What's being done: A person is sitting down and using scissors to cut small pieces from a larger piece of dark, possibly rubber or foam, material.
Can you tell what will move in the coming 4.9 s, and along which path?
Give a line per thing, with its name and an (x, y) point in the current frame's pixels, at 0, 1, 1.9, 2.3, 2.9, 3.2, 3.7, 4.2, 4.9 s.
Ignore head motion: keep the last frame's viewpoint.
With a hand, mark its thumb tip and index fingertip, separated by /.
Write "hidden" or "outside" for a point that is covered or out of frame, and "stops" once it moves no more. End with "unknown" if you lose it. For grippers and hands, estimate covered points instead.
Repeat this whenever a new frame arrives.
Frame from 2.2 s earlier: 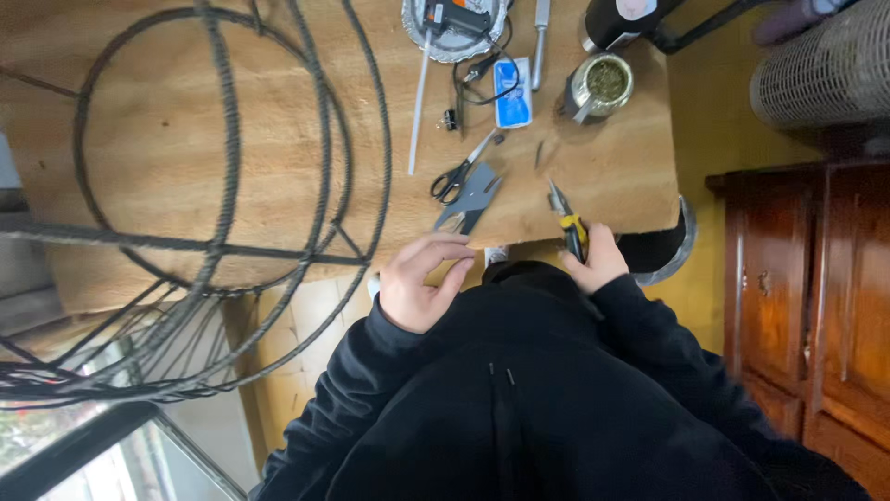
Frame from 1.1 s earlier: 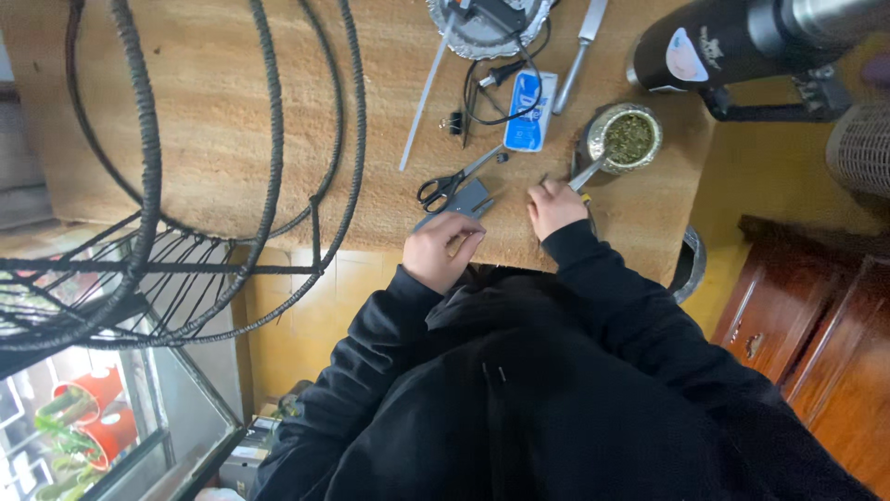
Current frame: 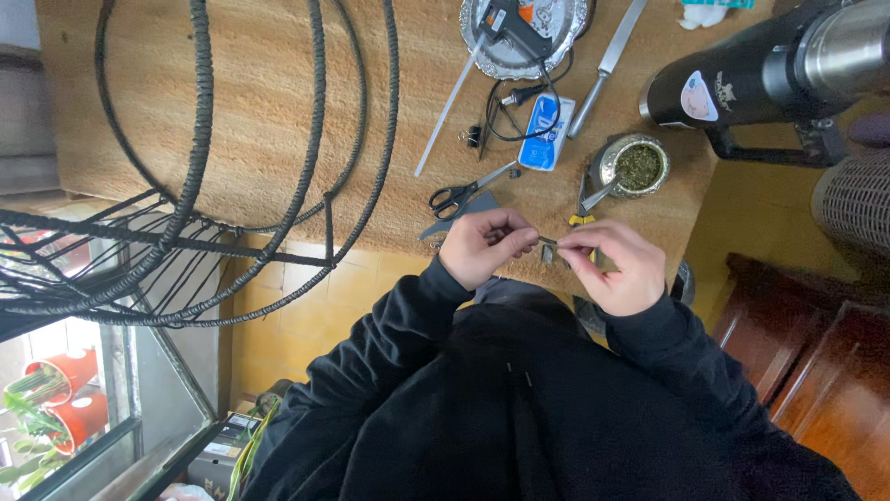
black hot glue gun with cord: (506, 24) (506, 24) (506, 24) (506, 24) (506, 24) (506, 24) (515, 60) (504, 79) (517, 66)
dark sheet of rubbery material: (548, 242) (536, 251) (522, 239) (530, 252) hidden hidden hidden hidden hidden
left hand: (536, 237)/(535, 243) (516, 243)/(517, 248) (505, 226)/(502, 228) (518, 241)/(510, 239) (490, 151)/(492, 139) (538, 97)/(523, 90) (508, 85)/(515, 94) (488, 61)/(521, 90) (509, 63)/(509, 88)
right hand: (563, 252)/(560, 247) (545, 270)/(549, 259) (527, 241)/(536, 269) (528, 258)/(531, 264) (536, 272)/(529, 260) (575, 252)/(564, 237) (582, 187)/(580, 167) (586, 70)/(613, 21) (526, 154)/(530, 147)

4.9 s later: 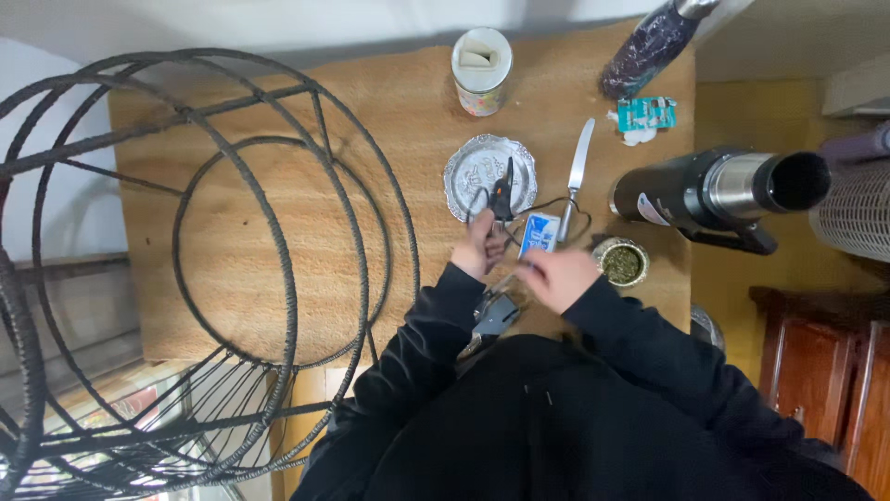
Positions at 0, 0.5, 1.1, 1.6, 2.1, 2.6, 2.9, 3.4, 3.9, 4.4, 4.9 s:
black hot glue gun with cord: (501, 198) (483, 207) (483, 201) (485, 189) (482, 199) (493, 213) (480, 202) (486, 194) (469, 187) stops
dark sheet of rubbery material: hidden hidden hidden hidden hidden hidden hidden hidden hidden (509, 335) (506, 384)
left hand: (494, 210)/(498, 221) (454, 228)/(485, 249) (492, 203)/(472, 203) (486, 160)/(444, 153) (473, 192)/(453, 183) (481, 199)/(473, 188) (479, 196)/(457, 185) (472, 163)/(465, 184) (495, 266)/(511, 264) (496, 332)/(524, 304) (502, 381)/(499, 370)
right hand: (523, 279)/(525, 271) (531, 265)/(519, 248) (608, 246)/(614, 214) (677, 234)/(681, 209) (887, 91)/outside outside unknown

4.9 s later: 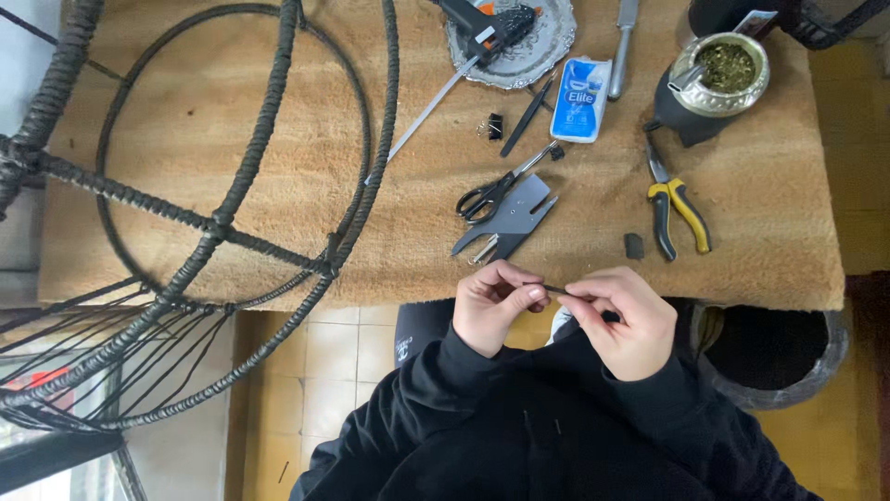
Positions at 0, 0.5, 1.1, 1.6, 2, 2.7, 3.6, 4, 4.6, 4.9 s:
dark sheet of rubbery material: (553, 289) (571, 199) (568, 227) (564, 240) (565, 248) (540, 265) (534, 265) (547, 272) (547, 291) (538, 285)
left hand: (545, 297)/(538, 284) (562, 203)/(561, 196) (557, 227)/(553, 223) (560, 248)/(546, 225) (554, 248)/(538, 214) (528, 270)/(524, 243) (546, 285)/(513, 295) (570, 299)/(538, 300) (542, 290)/(533, 320) (552, 290)/(537, 300)
right hand: (569, 295)/(570, 291) (580, 199)/(583, 205) (585, 215)/(584, 254) (568, 248)/(574, 246) (574, 244)/(572, 272) (555, 267)/(554, 274) (558, 265)/(555, 270) (553, 257)/(568, 269) (543, 268)/(562, 280) (536, 266)/(550, 275)

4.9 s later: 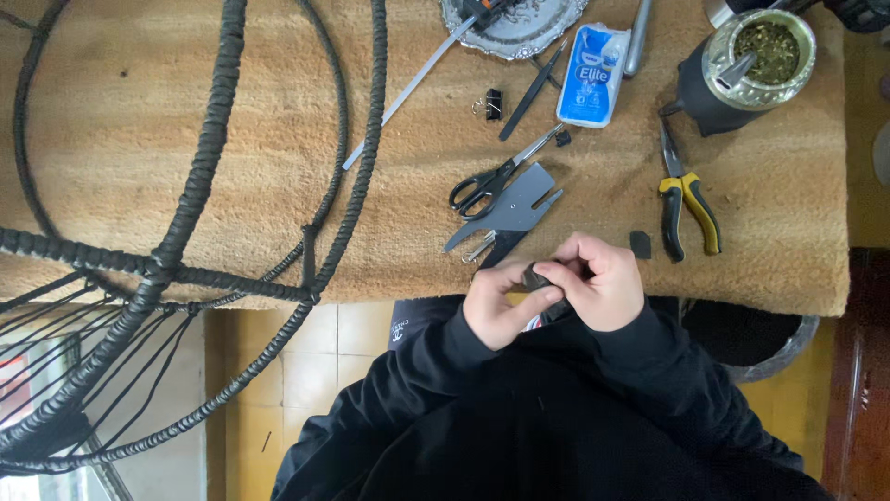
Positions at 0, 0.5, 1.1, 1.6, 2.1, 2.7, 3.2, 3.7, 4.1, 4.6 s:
black-handled scissors: (502, 173) (502, 173) (502, 173) (502, 173) (502, 173) (547, 208) (585, 225) (579, 232) (597, 243) (600, 251)
dark sheet of rubbery material: (544, 287) (549, 296) (552, 285) (550, 300) (578, 275) (555, 274) (561, 290) (542, 275) (513, 256) (515, 235)
left hand: (559, 295)/(541, 303) (559, 317)/(540, 344) (567, 307)/(547, 318) (541, 277)/(531, 310) (503, 239)/(489, 227) (501, 233)/(523, 240) (555, 280)/(551, 293) (530, 267)/(532, 270) (506, 252)/(506, 260) (506, 239)/(473, 237)
right hand: (541, 265)/(556, 275) (541, 275)/(561, 283) (550, 256)/(569, 273) (538, 267)/(554, 281) (568, 244)/(588, 264) (547, 250)/(552, 251) (543, 260)/(549, 262) (544, 273)/(559, 272) (582, 265)/(579, 236) (576, 269)/(559, 253)

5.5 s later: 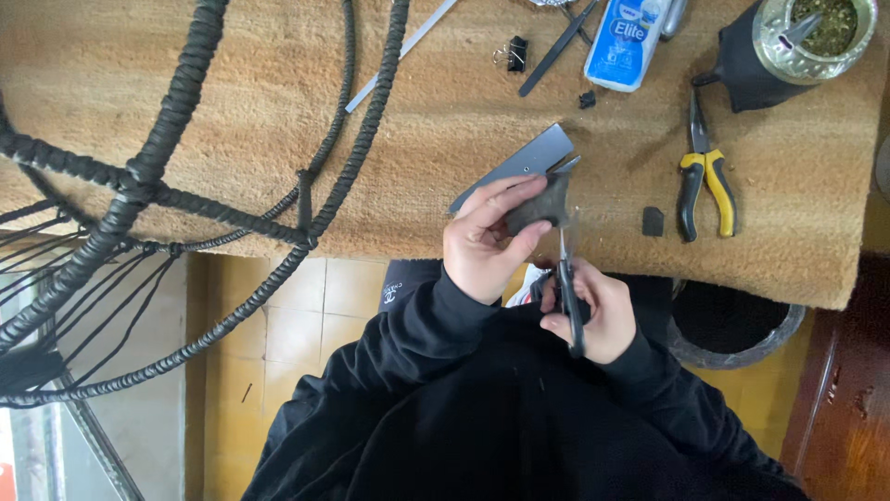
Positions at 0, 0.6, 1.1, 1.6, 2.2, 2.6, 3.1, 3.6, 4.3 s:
black-handled scissors: (565, 271) (564, 262) (575, 258) (579, 250) (617, 224) (642, 225) (575, 263) (573, 261) (578, 252)
dark sheet of rubbery material: (541, 205) (547, 210) (557, 226) (548, 221) (555, 252) (564, 224) (563, 216) (564, 215) (551, 217)
left hand: (550, 226)/(537, 186) (555, 230)/(546, 188) (570, 249)/(564, 205) (564, 242)/(560, 196) (521, 215)/(516, 179) (556, 244)/(558, 218) (563, 240)/(557, 200) (565, 243)/(556, 200) (549, 247)/(550, 203)
right hand: (534, 330)/(545, 284) (539, 306)/(550, 277) (543, 301)/(554, 279) (543, 292)/(556, 273) (565, 262)/(589, 232) (571, 251)/(598, 232) (542, 307)/(554, 277) (540, 300)/(557, 288) (546, 290)/(556, 279)

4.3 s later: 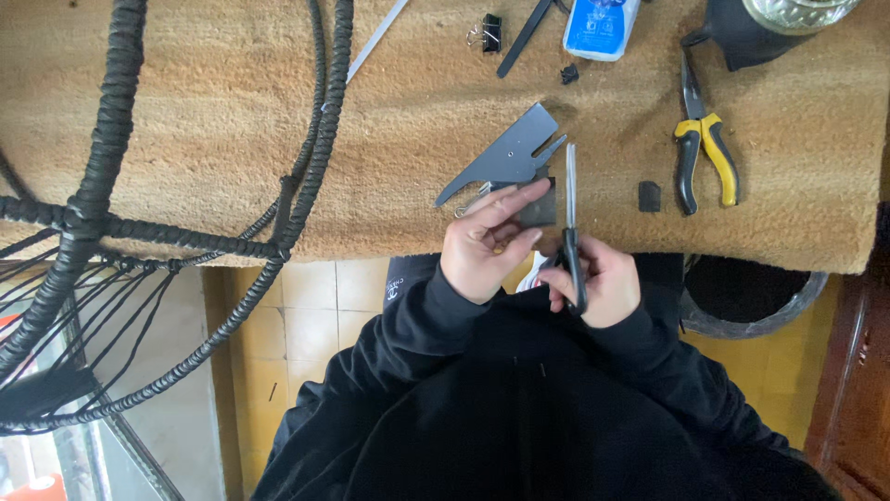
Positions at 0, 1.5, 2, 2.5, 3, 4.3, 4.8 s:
black-handled scissors: (570, 237) (617, 265) (617, 261) (649, 214) (675, 161) (618, 230) (612, 230)
dark sheet of rubbery material: (537, 205) (567, 255) (568, 256) (566, 237) (568, 212) (558, 224) (556, 227)
small dark rectangular piece: hidden hidden hidden (561, 184) (637, 174) stops
left hand: (538, 235)/(534, 190) (558, 280)/(583, 245) (561, 282)/(581, 245) (550, 250)/(554, 178) (557, 221)/(569, 211) (556, 235)/(521, 144) (556, 236)/(519, 146)
right hand: (541, 278)/(551, 266) (641, 321)/(619, 284) (639, 314)/(625, 282) (604, 286)/(600, 215) (634, 206)/(662, 174) (638, 294)/(629, 243) (629, 286)/(641, 249)

